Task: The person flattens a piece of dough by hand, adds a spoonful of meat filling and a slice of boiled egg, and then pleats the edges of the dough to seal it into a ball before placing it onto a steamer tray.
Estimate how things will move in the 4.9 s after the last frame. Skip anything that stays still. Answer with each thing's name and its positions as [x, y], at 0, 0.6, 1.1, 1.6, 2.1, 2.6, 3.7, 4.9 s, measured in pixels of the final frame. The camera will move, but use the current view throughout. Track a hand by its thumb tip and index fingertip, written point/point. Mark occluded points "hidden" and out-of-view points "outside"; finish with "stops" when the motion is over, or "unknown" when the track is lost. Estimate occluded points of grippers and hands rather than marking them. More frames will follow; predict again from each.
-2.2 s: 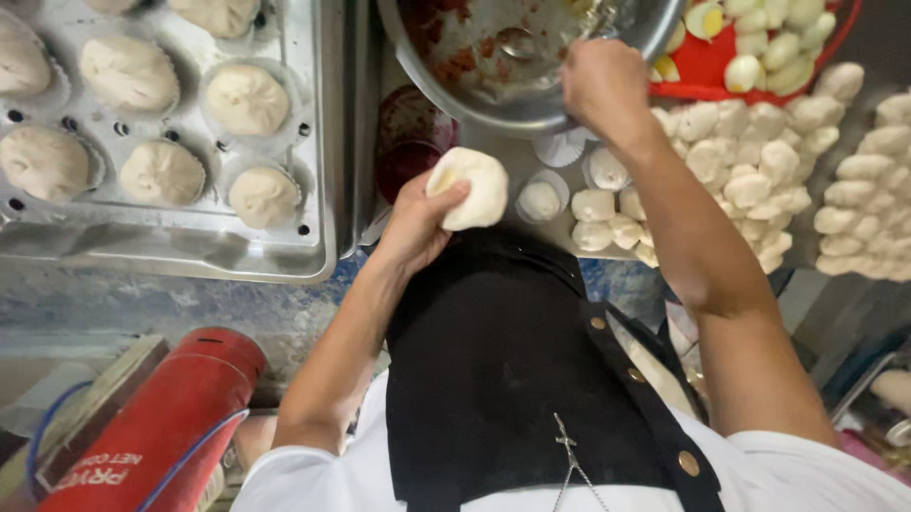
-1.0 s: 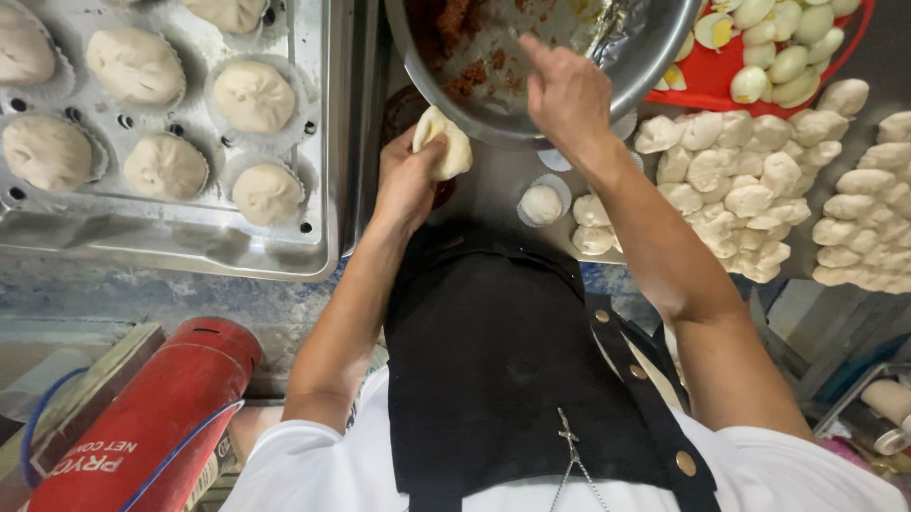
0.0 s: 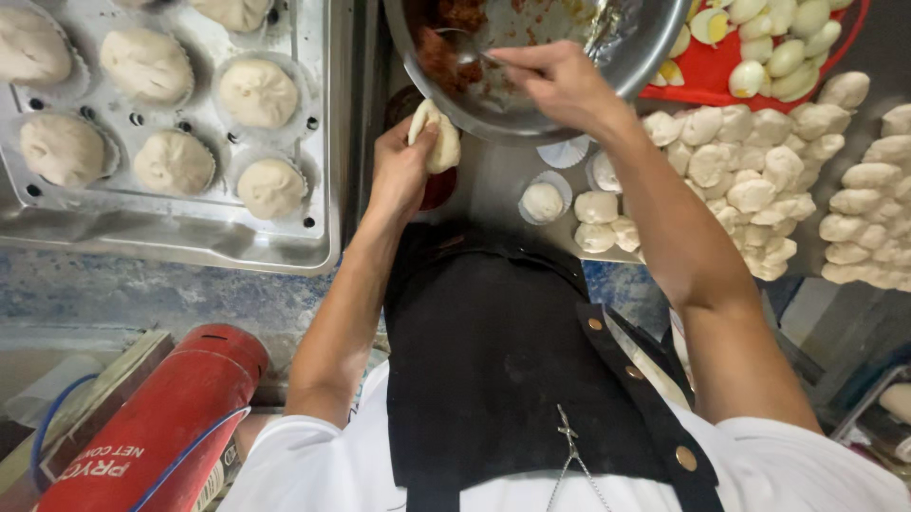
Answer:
dough wrapper (bun): [436, 137] [422, 133] [422, 98] [468, 45] [494, 176] [495, 116] [502, 73] [520, 180]
metal spoon: [470, 51] [476, 98] [543, 71] [518, 74] [519, 91] [536, 98] [567, 64] [572, 70]
portion of meat filling: [438, 60] [444, 85] [514, 57] [466, 34] [499, 172] [496, 102] [510, 73] [524, 182]
left hand: [433, 124]/[442, 116] [420, 117]/[434, 108] [422, 112]/[429, 80] [433, 29]/[468, 21] [490, 150]/[507, 151] [466, 92]/[493, 77] [492, 62]/[494, 32] [522, 168]/[526, 148]
right hand: [518, 75]/[498, 60] [506, 113]/[488, 100] [581, 108]/[565, 84] [562, 128]/[556, 98] [552, 103]/[529, 86] [562, 136]/[552, 107] [585, 144]/[592, 101] [587, 100]/[585, 82]

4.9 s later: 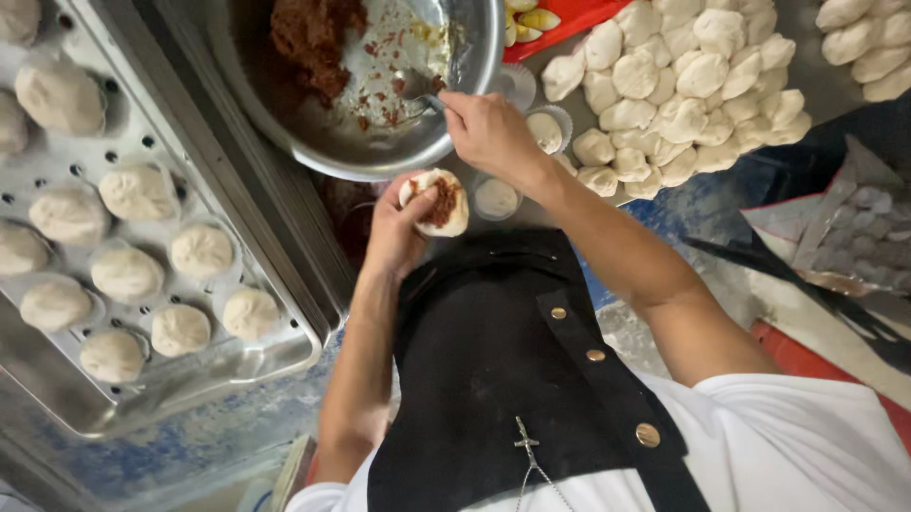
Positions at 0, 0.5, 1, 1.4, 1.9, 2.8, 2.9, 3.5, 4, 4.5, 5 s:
dough wrapper (bun): [436, 202] [418, 188] [419, 182] [428, 157] [452, 149] [407, 173] [394, 164] [407, 177] [422, 193] [438, 194] [447, 204]
metal spoon: [421, 91] [392, 51] [392, 51] [392, 51] [392, 51] hidden hidden hidden hidden hidden hidden
portion of meat filling: [440, 202] [419, 188] [422, 182] [430, 154] [449, 130] [420, 163] [407, 154] [419, 163] [397, 210] [430, 189] hidden
boiled egg slice: hidden hidden hidden [558, 4] [461, 147] [401, 175] [387, 166] [402, 182] [410, 195] [422, 196] [422, 183]
left hand: [428, 192]/[427, 172] [408, 179]/[407, 161] [412, 173]/[411, 154] [408, 153]/[415, 126] [444, 145]/[445, 112] [395, 186]/[382, 130] [382, 184]/[367, 128] [412, 189]/[385, 140] [430, 190]/[421, 152] [443, 195]/[444, 153] [439, 206]/[454, 153]
right hand: [445, 107]/[439, 93] outside outside [552, 30]/outside [472, 162]/[468, 139] [515, 72]/[525, 77] [469, 81]/[467, 64] [437, 176]/[433, 149] [443, 186]/[438, 176] [452, 186]/[451, 173] [450, 217]/[453, 205]

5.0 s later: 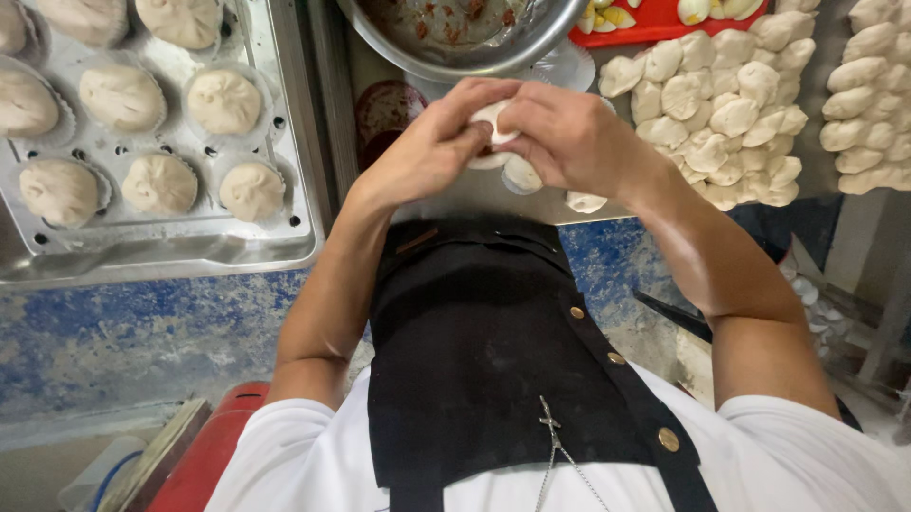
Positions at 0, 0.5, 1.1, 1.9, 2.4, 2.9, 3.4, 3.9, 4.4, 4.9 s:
dough wrapper (bun): [492, 131] [488, 79] [495, 80] [473, 113] [471, 86] [472, 109] [481, 164] [483, 152] [484, 142] [492, 105]
white paper liner: [528, 95] [528, 95] [528, 95] [528, 95] [528, 95] [528, 95] [528, 95] [507, 94] [517, 123] [434, 94]
left hand: [482, 131]/[517, 80] [461, 70]/[482, 35] [460, 75]/outside [432, 87]/[495, 71] [435, 76]/[477, 55] [434, 66]/[492, 76] [470, 123]/[490, 156] [457, 117]/[461, 108] [453, 98]/[486, 118] [402, 98]/[407, 83]
right hand: [493, 144]/[502, 131] [505, 99]/[520, 56] [494, 90]/[500, 63] [498, 119]/[500, 103] [509, 97]/[510, 75] [497, 114]/[505, 105] [498, 172]/[500, 152] [524, 112]/[506, 79] [491, 150]/[481, 122] [477, 117]/[494, 85]

